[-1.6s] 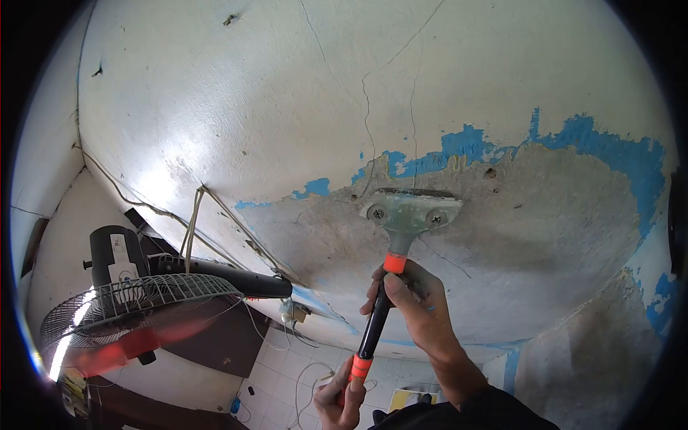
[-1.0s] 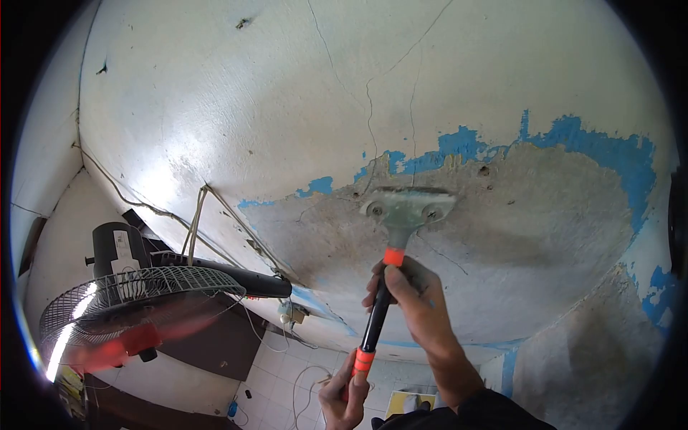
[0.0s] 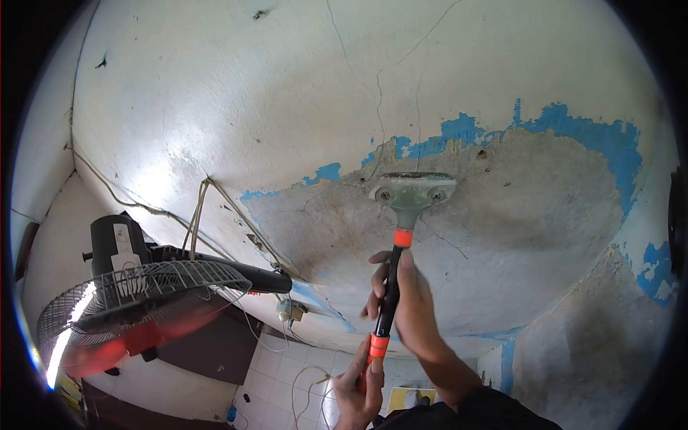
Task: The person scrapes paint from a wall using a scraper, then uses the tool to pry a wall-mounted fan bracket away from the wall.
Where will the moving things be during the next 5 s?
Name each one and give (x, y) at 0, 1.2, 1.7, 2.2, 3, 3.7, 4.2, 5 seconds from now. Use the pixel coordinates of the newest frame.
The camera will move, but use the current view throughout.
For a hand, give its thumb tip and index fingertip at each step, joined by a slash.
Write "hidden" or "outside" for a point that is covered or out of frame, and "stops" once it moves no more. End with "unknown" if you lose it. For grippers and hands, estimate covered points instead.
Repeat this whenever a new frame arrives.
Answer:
paint scraper with orange and black handle: (402, 243) (405, 233) (418, 247) (426, 233) (438, 229) (444, 229) (440, 239) (434, 231)
left hand: (372, 361)/(365, 338) (388, 359)/(375, 329) (411, 359)/(403, 329) (426, 355)/(422, 330) (435, 349)/(428, 327) (440, 355)/(427, 330) (435, 361)/(417, 337) (432, 360)/(424, 336)
right hand: (410, 254)/(373, 262) (402, 264)/(373, 272) (415, 269)/(391, 284) (425, 259)/(405, 281) (439, 253)/(421, 278) (444, 258)/(426, 281) (442, 266)/(423, 286) (432, 258)/(412, 282)

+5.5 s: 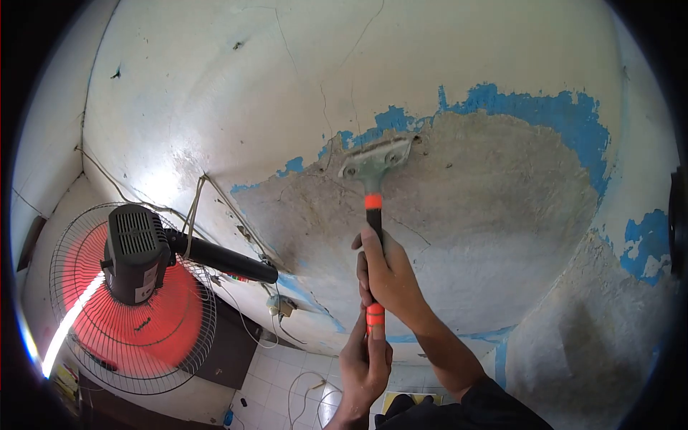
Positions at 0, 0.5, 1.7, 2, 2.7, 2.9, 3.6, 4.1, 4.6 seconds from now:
paint scraper with orange and black handle: (373, 210) (370, 209) (351, 210) (343, 209) (339, 215) (333, 209) (351, 220) (367, 227) (357, 215)
left hand: (375, 324)/(377, 309) (376, 323)/(379, 307) (368, 317)/(363, 299) (353, 317)/(357, 302) (354, 317)/(352, 301) (351, 310)/(350, 295) (355, 320)/(350, 300) (338, 331)/(357, 308) (330, 319)/(357, 306)
right hand: (368, 226)/(357, 248) (365, 231)/(357, 253) (345, 228)/(344, 253) (334, 228)/(336, 255) (331, 232)/(335, 264) (324, 225)/(331, 255) (342, 237)/(344, 262) (365, 238)/(345, 245) (350, 220)/(331, 234)

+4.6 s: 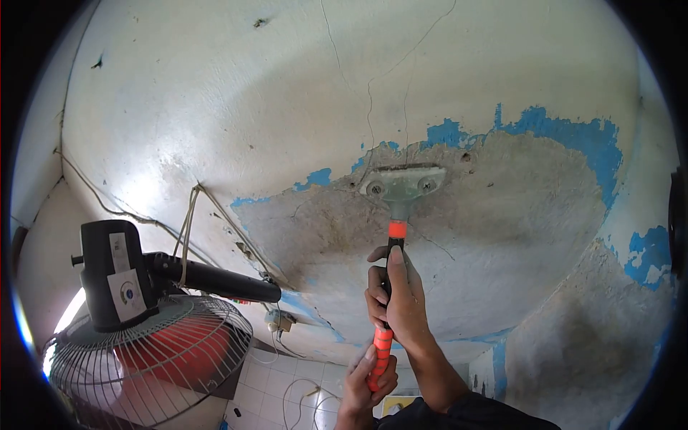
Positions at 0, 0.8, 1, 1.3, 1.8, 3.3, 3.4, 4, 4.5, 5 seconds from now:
paint scraper with orange and black handle: (397, 238) (400, 222) (401, 226) (399, 228) (404, 216) (423, 215) (421, 225) (426, 224) (430, 214) (433, 216)
left hand: (367, 350)/(391, 332) (365, 344)/(386, 333) (369, 346)/(390, 335) (365, 347)/(385, 327) (368, 338)/(390, 328) (394, 345)/(413, 329) (395, 347)/(413, 331) (393, 348)/(411, 333) (398, 340)/(415, 324) (397, 340)/(416, 331)
right hand: (399, 247)/(370, 261) (398, 231)/(372, 251) (398, 238)/(375, 255) (396, 234)/(373, 255) (400, 225)/(376, 248) (424, 229)/(396, 258) (424, 233)/(396, 261) (429, 232)/(401, 259) stops

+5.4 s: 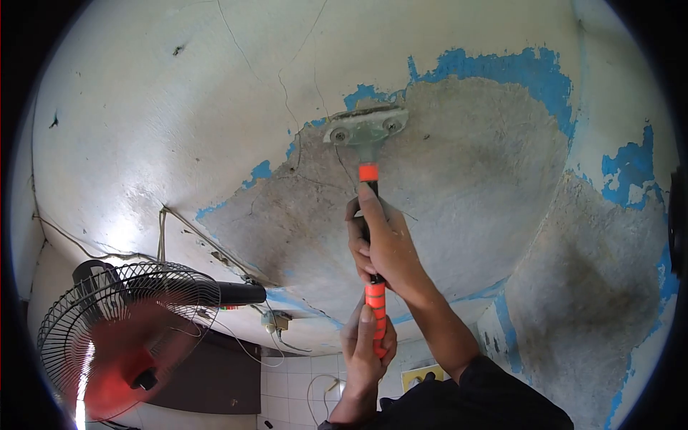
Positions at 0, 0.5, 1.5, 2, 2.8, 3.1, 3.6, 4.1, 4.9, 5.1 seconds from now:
paint scraper with orange and black handle: (369, 178) (373, 172) (370, 175) (374, 171) (399, 181) (400, 180) (406, 196) (413, 223) (339, 229) (338, 236)
left hand: (364, 309)/(383, 298) (366, 303)/(385, 296) (369, 300)/(390, 295) (369, 298)/(392, 287) (402, 303)/(416, 285) (403, 306)/(418, 286) (409, 305)/(423, 291) (417, 307)/(433, 303) (359, 320)/(391, 314) (348, 330)/(381, 318)
right hand: (367, 187)/(352, 224) (370, 181)/(355, 217) (368, 183)/(355, 218) (368, 183)/(356, 218) (397, 185)/(384, 219) (399, 182)/(384, 220) (404, 203)/(394, 236) (410, 228)/(402, 255) (336, 237)/(336, 266) (340, 239)/(329, 268)

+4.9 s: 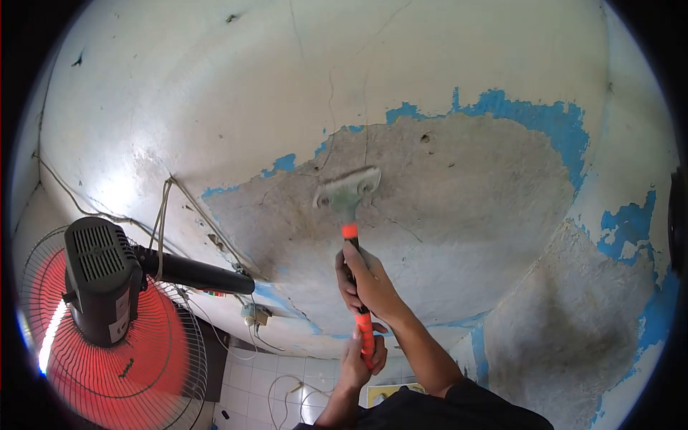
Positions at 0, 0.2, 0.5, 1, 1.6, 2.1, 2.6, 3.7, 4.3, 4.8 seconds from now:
paint scraper with orange and black handle: (350, 236) (348, 243) (337, 228) (317, 225) (323, 226) (325, 222) (319, 208) (320, 209) (316, 216) (314, 218)
left hand: (353, 329)/(383, 328) (340, 337)/(373, 331) (338, 337)/(367, 329) (321, 329)/(351, 322) (324, 328)/(353, 323) (322, 324)/(352, 319) (315, 315)/(347, 311) (314, 319)/(347, 316) stops
right hand: (349, 244)/(342, 272) (353, 247)/(335, 273) (341, 232)/(319, 260) (316, 232)/(300, 260) (322, 233)/(309, 262) (321, 226)/(309, 257) (317, 219)/(304, 250) (316, 218)/(304, 250) (310, 224)/(302, 255) (307, 226)/(302, 257)

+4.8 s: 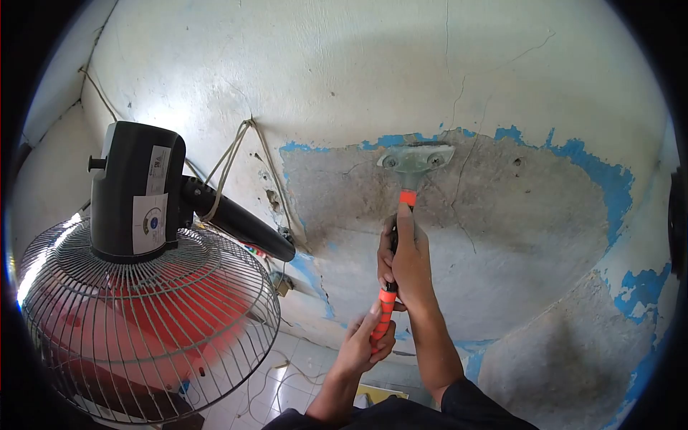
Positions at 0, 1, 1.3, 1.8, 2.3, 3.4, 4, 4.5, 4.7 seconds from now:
paint scraper with orange and black handle: (407, 202) (397, 202) (391, 201) (390, 199) (391, 197) (410, 194) (421, 198) (421, 196) (413, 206)
left hand: (373, 304)/(404, 306) (362, 305)/(393, 307) (356, 306)/(388, 307) (354, 305)/(384, 306) (350, 301)/(380, 302) (360, 292)/(386, 296) (369, 299)/(394, 304) stops
right hand: (407, 208)/(387, 236) (394, 206)/(377, 235) (387, 206)/(370, 236) (386, 205)/(368, 234) (386, 199)/(369, 227) (406, 202)/(383, 221) (418, 201)/(396, 220) (414, 201)/(396, 224) (410, 203)/(394, 227)

